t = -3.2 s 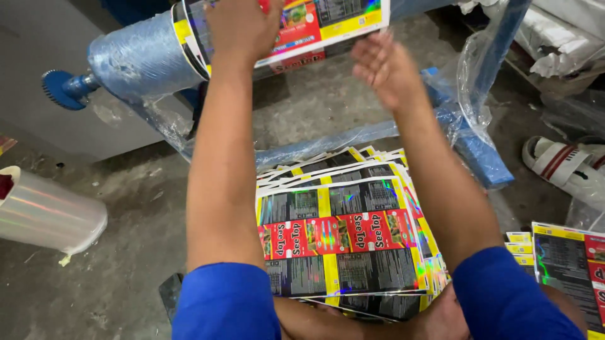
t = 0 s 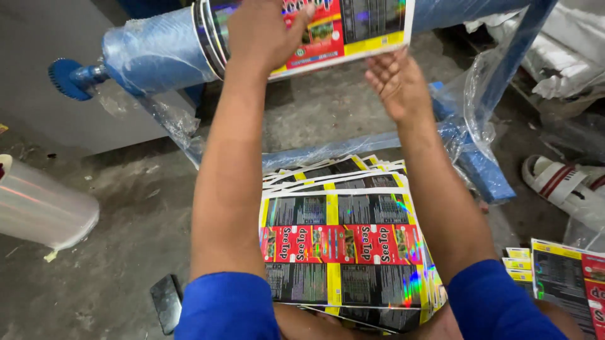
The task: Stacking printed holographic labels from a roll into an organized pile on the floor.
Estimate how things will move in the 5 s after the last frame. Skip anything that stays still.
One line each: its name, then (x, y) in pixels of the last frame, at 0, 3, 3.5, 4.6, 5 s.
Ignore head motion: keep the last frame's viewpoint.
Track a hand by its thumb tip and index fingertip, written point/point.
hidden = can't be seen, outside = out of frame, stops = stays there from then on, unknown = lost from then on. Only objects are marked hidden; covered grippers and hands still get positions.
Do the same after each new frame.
roll of holographic labels on blue roller: (302, 33) (302, 32) (308, 24) (314, 4) (300, 18)
holographic SeeTop label sheet: (320, 28) (328, 235) stops
holographic SeeTop label sheet: hidden hidden (326, 38) (357, 163) (328, 129)
left hand: (312, 9)/(286, 3) outside (305, 43)/(287, 10) outside (382, 10)/outside
right hand: (392, 55)/(383, 48) (363, 101)/(361, 102) (405, 63)/(401, 66) (434, 179)/(427, 165) (376, 166)/(371, 165)

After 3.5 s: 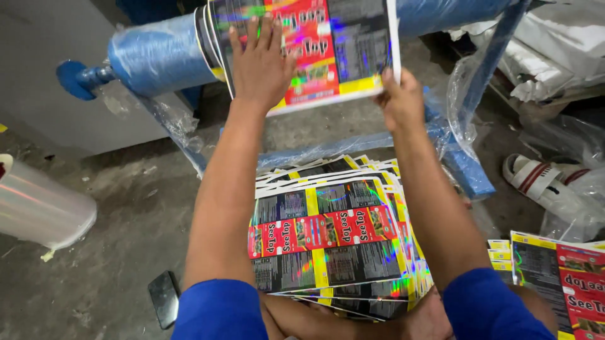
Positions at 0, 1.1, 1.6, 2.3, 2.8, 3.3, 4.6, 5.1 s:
roll of holographic labels on blue roller: (295, 38) (300, 19) (288, 32) (290, 41) (292, 47) (291, 45) hidden hidden
holographic SeeTop label sheet: (307, 47) (336, 156) (316, 133) (323, 230) (330, 247) stops
holographic SeeTop label sheet: hidden hidden hidden hidden (309, 42) (312, 81) (312, 137) (293, 176)
left hand: (293, 54)/(276, 25) (290, 5)/(269, 6) (363, 25)/outside unknown
right hand: (387, 73)/(383, 75) (416, 178)/(409, 165) (365, 170)/(360, 169) (353, 190)/(348, 180) (394, 58)/(377, 57) (387, 148)/(384, 150) (368, 188)/(363, 186) (349, 209)/(347, 211)

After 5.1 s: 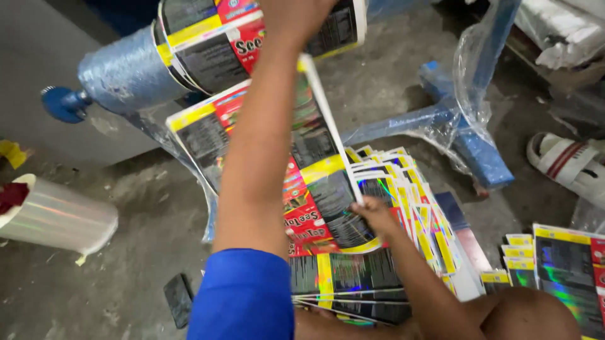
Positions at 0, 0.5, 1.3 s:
holographic SeeTop label sheet: (288, 175) (310, 242) (310, 242)
right hand: (352, 203)/(351, 205) (335, 167)/(332, 160) (381, 27)/(367, 31)

